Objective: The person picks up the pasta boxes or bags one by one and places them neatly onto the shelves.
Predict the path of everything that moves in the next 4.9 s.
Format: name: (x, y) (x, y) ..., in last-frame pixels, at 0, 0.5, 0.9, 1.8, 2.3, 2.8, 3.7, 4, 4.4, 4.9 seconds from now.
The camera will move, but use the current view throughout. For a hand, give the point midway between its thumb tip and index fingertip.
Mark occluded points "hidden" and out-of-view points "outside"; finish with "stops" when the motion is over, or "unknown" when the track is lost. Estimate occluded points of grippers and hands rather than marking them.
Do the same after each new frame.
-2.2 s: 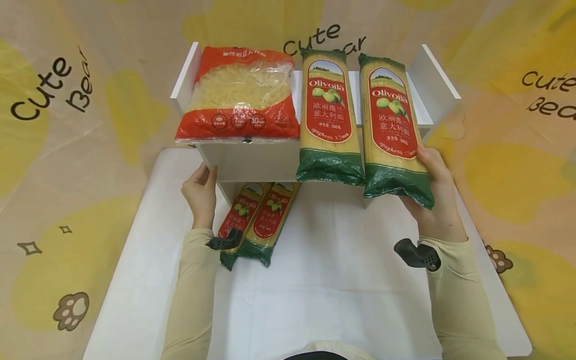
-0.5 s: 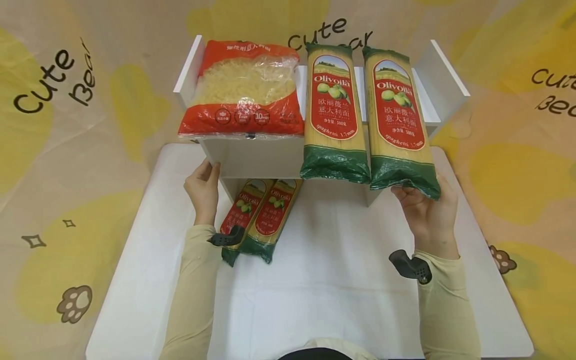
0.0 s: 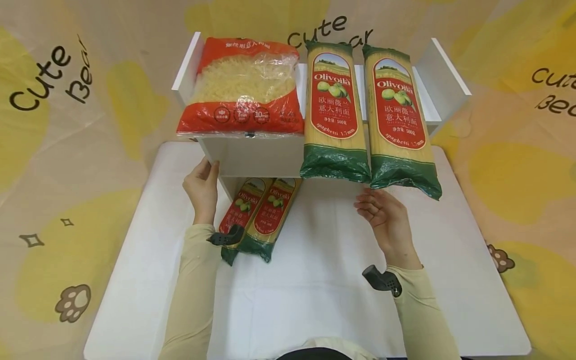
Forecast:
green and yellow spaghetti pack: (271, 210) (271, 210) (271, 210) (271, 210) (271, 210) (271, 210) (270, 212) (276, 217) (277, 218) (282, 226)
right hand: (369, 192) (329, 207) (314, 209) (292, 213) (287, 214) (283, 214) (279, 215) (283, 220) (282, 221) (284, 226)

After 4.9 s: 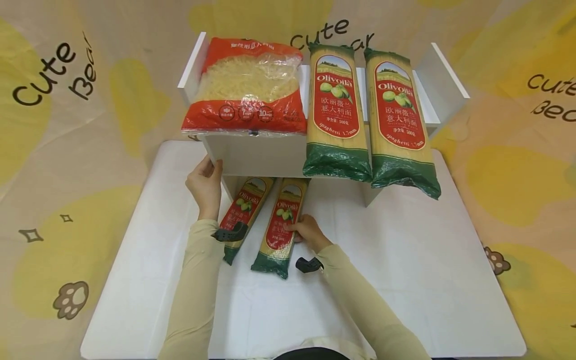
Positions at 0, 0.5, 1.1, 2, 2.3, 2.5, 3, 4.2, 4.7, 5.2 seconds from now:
green and yellow spaghetti pack: (283, 225) (285, 234) (284, 248) (283, 259) (281, 267) (279, 266) (283, 239) (276, 183) (275, 178) (275, 171)
right hand: (284, 226) (284, 235) (284, 247) (285, 258) (283, 266) (282, 265) (285, 240) (280, 182) (278, 187) (276, 189)

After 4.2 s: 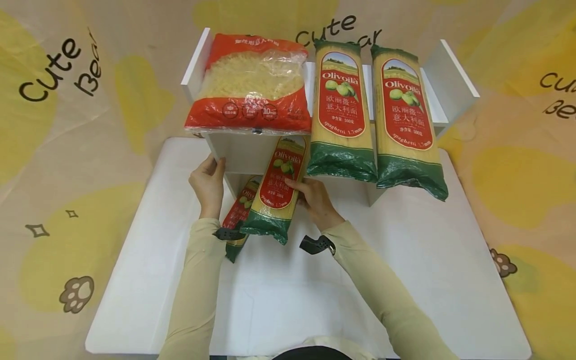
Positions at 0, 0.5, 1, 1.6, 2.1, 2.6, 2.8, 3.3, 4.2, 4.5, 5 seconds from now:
green and yellow spaghetti pack: (280, 181) (279, 177) (278, 169) (276, 160) stops
green and yellow spaghetti pack: (241, 209) (241, 209) (241, 209) (241, 209) (241, 209) (241, 209) (241, 209) (241, 209) (239, 211) (241, 213) (263, 218)
right hand: (283, 180) (281, 185) (279, 187) (278, 179) (285, 184) (284, 199) (278, 206) (262, 215) (249, 214) (251, 217) (275, 221)

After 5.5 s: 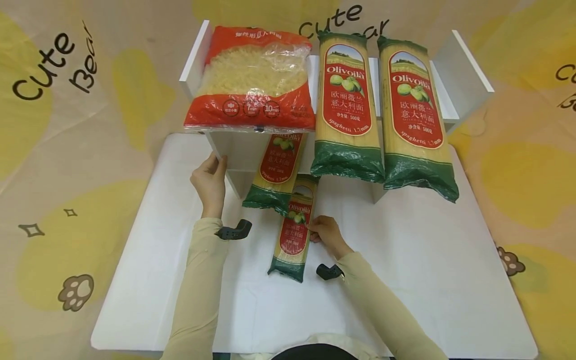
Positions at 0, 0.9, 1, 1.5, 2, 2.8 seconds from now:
green and yellow spaghetti pack: (296, 226) (313, 232) (310, 233) (313, 237) (322, 245) hidden
right hand: (305, 227) (316, 228) (313, 230) (312, 230) (323, 236) unknown

